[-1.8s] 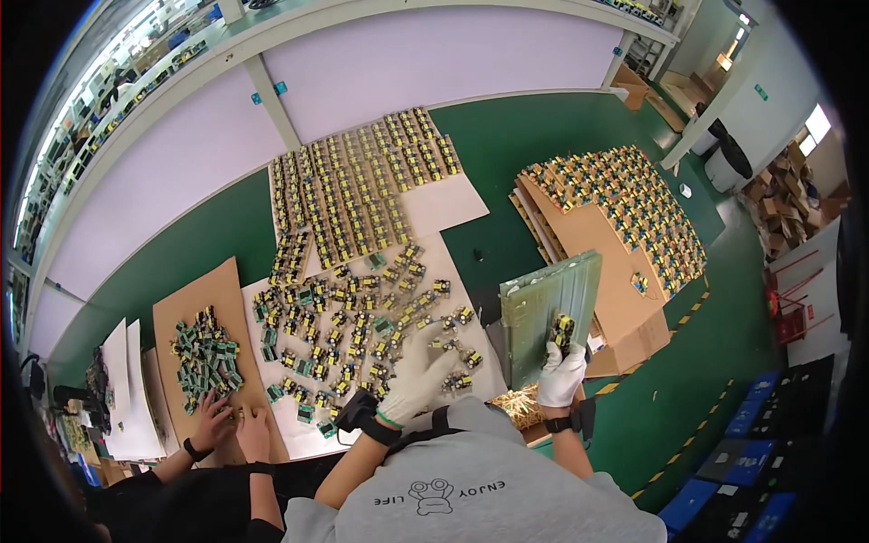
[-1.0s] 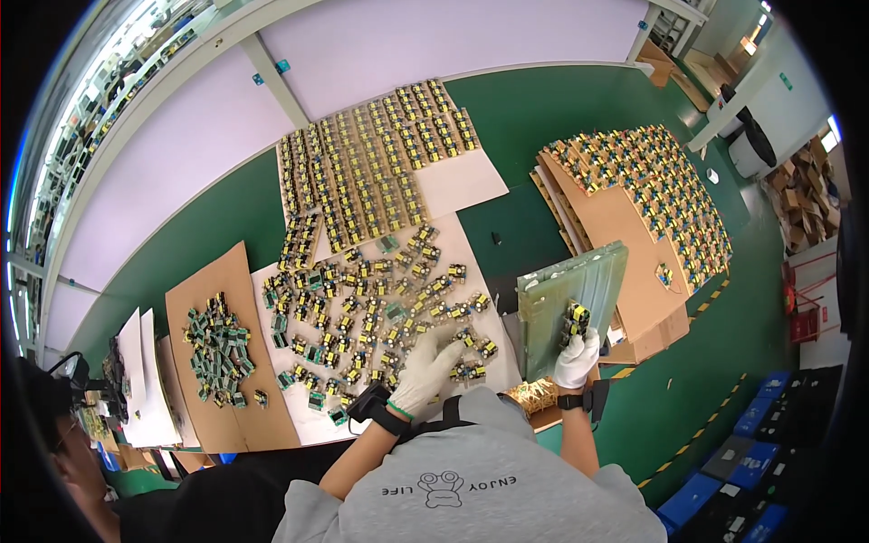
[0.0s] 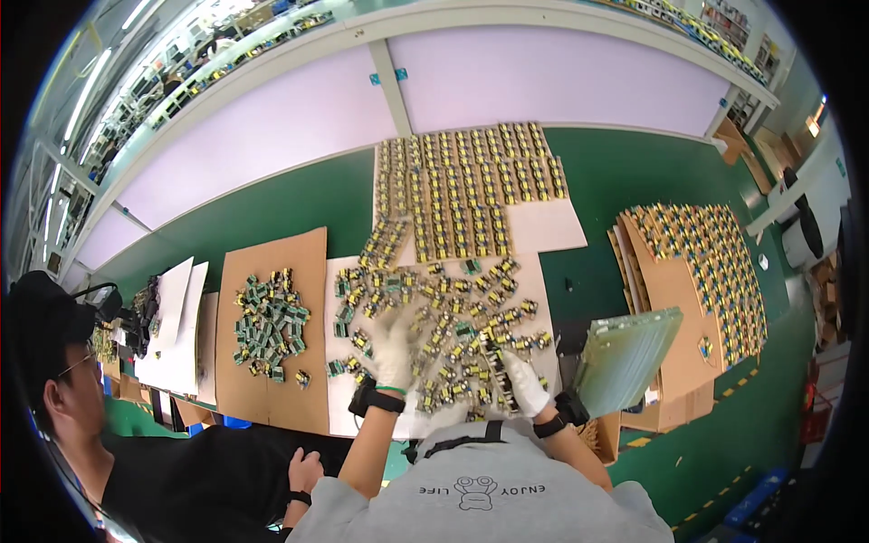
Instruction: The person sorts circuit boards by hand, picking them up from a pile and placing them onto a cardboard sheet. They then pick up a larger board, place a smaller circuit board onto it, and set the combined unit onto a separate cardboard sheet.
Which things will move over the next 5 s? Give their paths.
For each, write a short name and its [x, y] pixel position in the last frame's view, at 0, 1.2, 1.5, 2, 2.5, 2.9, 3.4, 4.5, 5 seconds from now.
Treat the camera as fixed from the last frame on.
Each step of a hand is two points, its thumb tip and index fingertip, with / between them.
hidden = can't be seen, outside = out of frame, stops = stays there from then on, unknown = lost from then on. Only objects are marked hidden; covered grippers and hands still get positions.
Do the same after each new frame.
white sheet with rows of circuit boards: [475, 193] [466, 200] [465, 203] [468, 199] [474, 193] [462, 198] [465, 200] [463, 212] [463, 204]
yellow and black circuit board strip: [500, 231] [500, 231] [500, 231] [500, 231] [500, 231] [500, 231] [500, 231] [500, 231] [516, 223]
left hand: [401, 319]/[395, 310] [372, 225]/[370, 230] [379, 228]/[384, 228] [383, 234]/[385, 234] [372, 209]/[374, 216] [362, 204]/[364, 215] [355, 200]/[354, 217] [357, 231]/[356, 249] [362, 238]/[361, 254]
right hand: [506, 358]/[496, 350] [583, 203]/[588, 214] [572, 206]/[579, 215] [582, 206]/[585, 219] [578, 190]/[586, 200] [575, 196]/[581, 206] [575, 194]/[581, 203] [577, 236]/[580, 239] [520, 229]/[539, 231]

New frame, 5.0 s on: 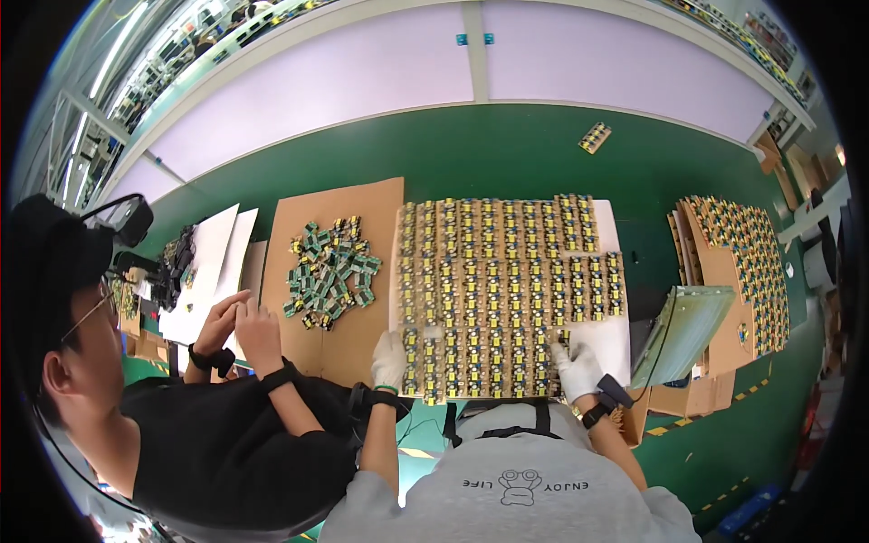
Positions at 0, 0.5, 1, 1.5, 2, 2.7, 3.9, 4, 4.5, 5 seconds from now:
yellow and black circuit board strip: [561, 356] [580, 356] [490, 344] [385, 343] [370, 330] [371, 338] hidden hidden hidden hidden
yellow and black circuit board strip: [539, 362] [539, 362] hidden hidden hidden hidden [557, 356] [577, 365] [679, 353] [675, 349]
left hand: [395, 327]/[394, 336] [397, 329]/[381, 326] [499, 341]/[496, 311] [385, 342]/[377, 332] [352, 342]/[358, 337] [357, 335]/[370, 335] [389, 346]/[361, 339] [400, 343]/[372, 332] [444, 330]/[421, 308] [537, 334]/[526, 309]
right hand: [563, 344]/[582, 342] [558, 345]/[571, 338] [499, 355]/[515, 324] [405, 296]/[431, 305] [367, 288]/[380, 294] [361, 312]/[378, 317] [552, 355]/[557, 355] [583, 359]/[582, 355] [673, 355]/[675, 362] [675, 352]/[671, 354]

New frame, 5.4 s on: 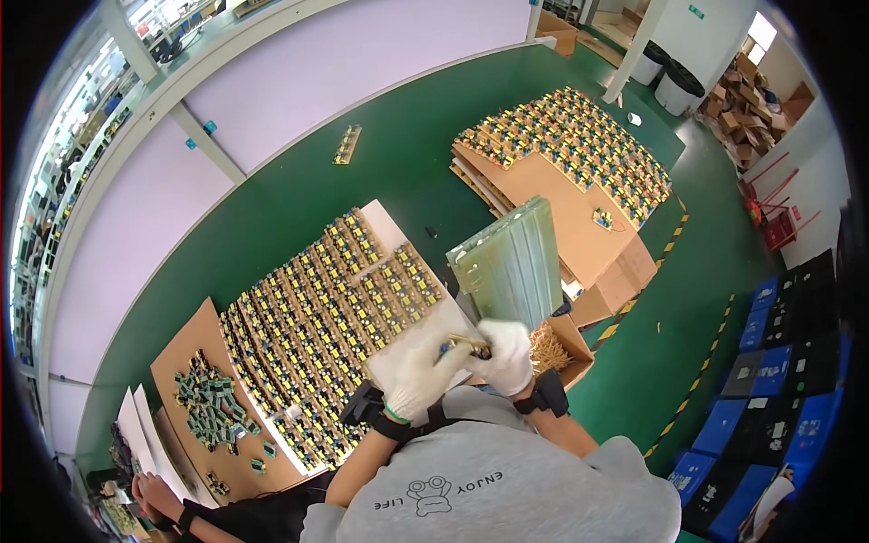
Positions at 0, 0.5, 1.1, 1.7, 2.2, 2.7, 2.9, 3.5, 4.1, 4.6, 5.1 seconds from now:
yellow and black circuit board strip: [468, 348] [523, 310] [527, 287] [461, 321] [339, 400] [270, 412] [269, 417] hidden hidden hidden hidden
left hand: [461, 349]/[460, 331] [449, 336]/[434, 319] [420, 331]/[409, 323] [457, 355]/[437, 330] [341, 418]/[321, 407] [275, 426]/[259, 426] [272, 419]/[256, 421] [264, 426]/[246, 419] [259, 423]/[226, 423] [253, 439]/[229, 451] [269, 430]/[240, 431]
right hand: [472, 344]/[489, 332] [520, 301]/[526, 297] [520, 286]/[531, 283] [466, 308]/[472, 307] [309, 362]/[337, 371] [248, 377]/[255, 375] [244, 400]/[266, 390] [238, 409]/[254, 388] [231, 408]/[248, 398] [424, 261]/[446, 258] [431, 254]/[443, 256]

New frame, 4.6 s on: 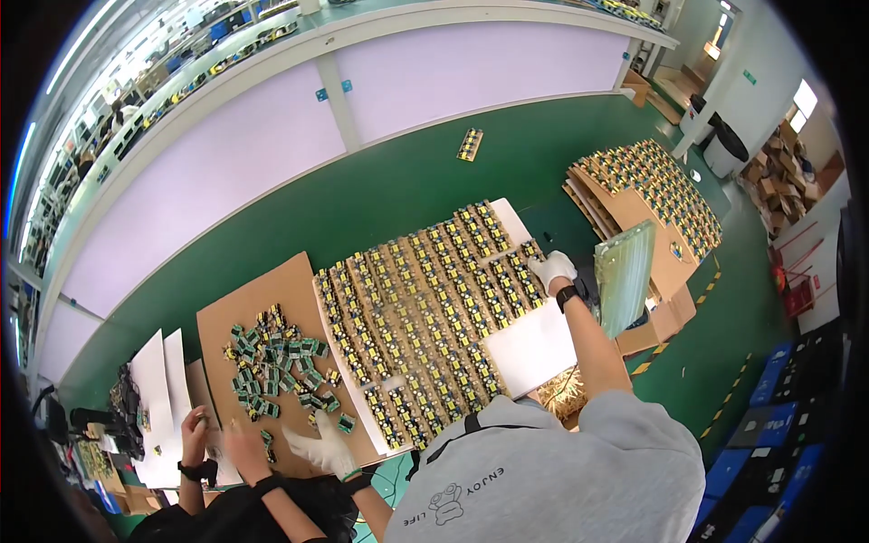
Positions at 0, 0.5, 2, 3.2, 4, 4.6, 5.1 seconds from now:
yellow and black circuit board strip: [539, 266] [530, 261] [617, 277] [618, 291] [618, 281] [619, 281] [630, 278]
left hand: [319, 417]/[282, 428] [349, 406]/[311, 404] [483, 329]/[453, 310] [507, 314]/[493, 306] [503, 344]/[492, 340] [492, 358]/[487, 353] [455, 362]/[455, 358]
right hand: [529, 261]/[545, 263] [532, 258]/[542, 261] [608, 287]/[634, 266] [609, 296]/[619, 295] [623, 286]/[623, 287] [629, 280]/[626, 286] [637, 282]/[630, 280]

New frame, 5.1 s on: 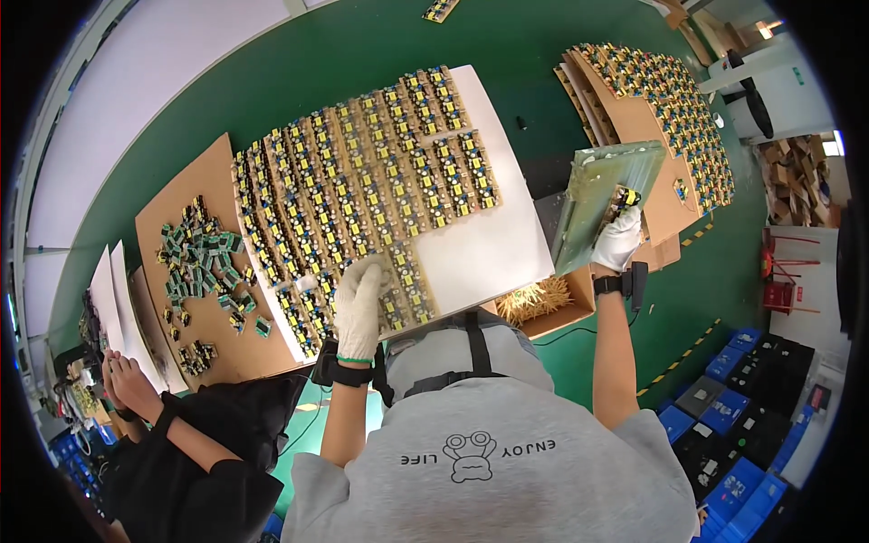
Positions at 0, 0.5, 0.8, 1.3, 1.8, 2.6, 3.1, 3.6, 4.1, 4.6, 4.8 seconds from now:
yellow and black circuit board strip: [622, 205] [611, 203] [613, 212] [442, 244] [314, 324] [264, 306] hidden hidden hidden hidden hidden
yellow and black circuit board strip: [479, 170] [479, 170] [479, 170] [479, 170] [479, 170] [479, 170] [479, 170] [479, 170] [495, 156] [626, 244] [609, 227]
left hand: [374, 267]/[380, 260] [383, 263]/[388, 256] [397, 261]/[402, 253] [447, 281]/[418, 233] [328, 339]/[300, 327] [274, 305]/[259, 309] [259, 319]/[222, 323] [269, 320]/[220, 330] [272, 320]/[233, 326] [304, 288]/[266, 277] [330, 280]/[295, 261]
right hand: [629, 213]/[621, 208] [624, 212]/[620, 205] [630, 211]/[624, 202] [473, 231]/[461, 221] [273, 289]/[303, 299] [234, 279]/[260, 280] [231, 311]/[234, 302] [400, 154]/[419, 158] [492, 151]/[502, 157] [616, 244]/[620, 247] [599, 235]/[606, 241]

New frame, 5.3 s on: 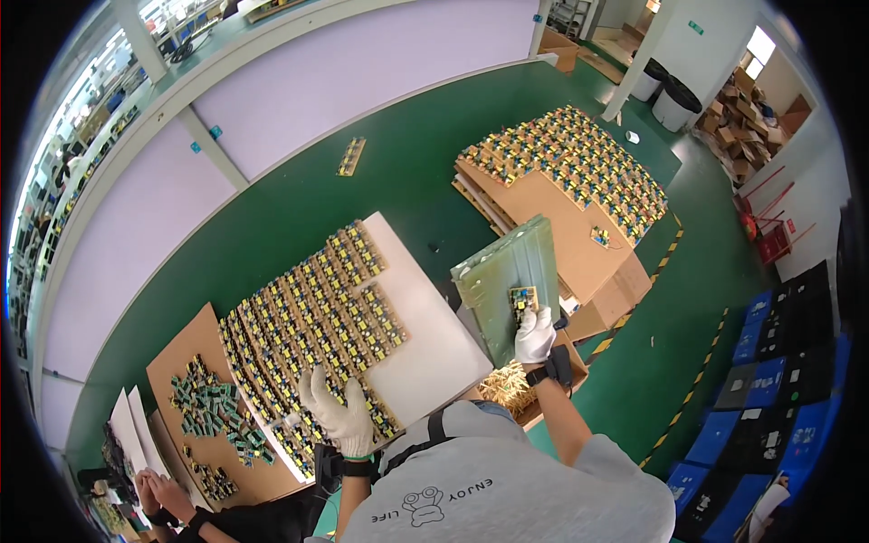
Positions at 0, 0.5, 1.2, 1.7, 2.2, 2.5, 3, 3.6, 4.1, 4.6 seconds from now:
yellow and black circuit board strip: [523, 301] [498, 325] [500, 318] [520, 310] [525, 301] [524, 300] [521, 300] [438, 366] [317, 423] [243, 446]
left hand: [350, 385]/[319, 369] [465, 349]/[450, 318] [458, 322]/[470, 317] [442, 345]/[434, 336] [443, 346]/[437, 339] [448, 350]/[443, 343] [463, 350]/[457, 341] [467, 379]/[452, 358] [338, 416]/[315, 416] [267, 438]/[245, 446]
right hand: [530, 309]/[533, 309] [518, 325]/[511, 323] [530, 324]/[512, 304] [509, 318]/[526, 316] [530, 302]/[531, 308] [529, 302]/[530, 308] [533, 301]/[528, 299] [463, 360]/[452, 349] [299, 389]/[314, 389] [227, 419]/[249, 409]

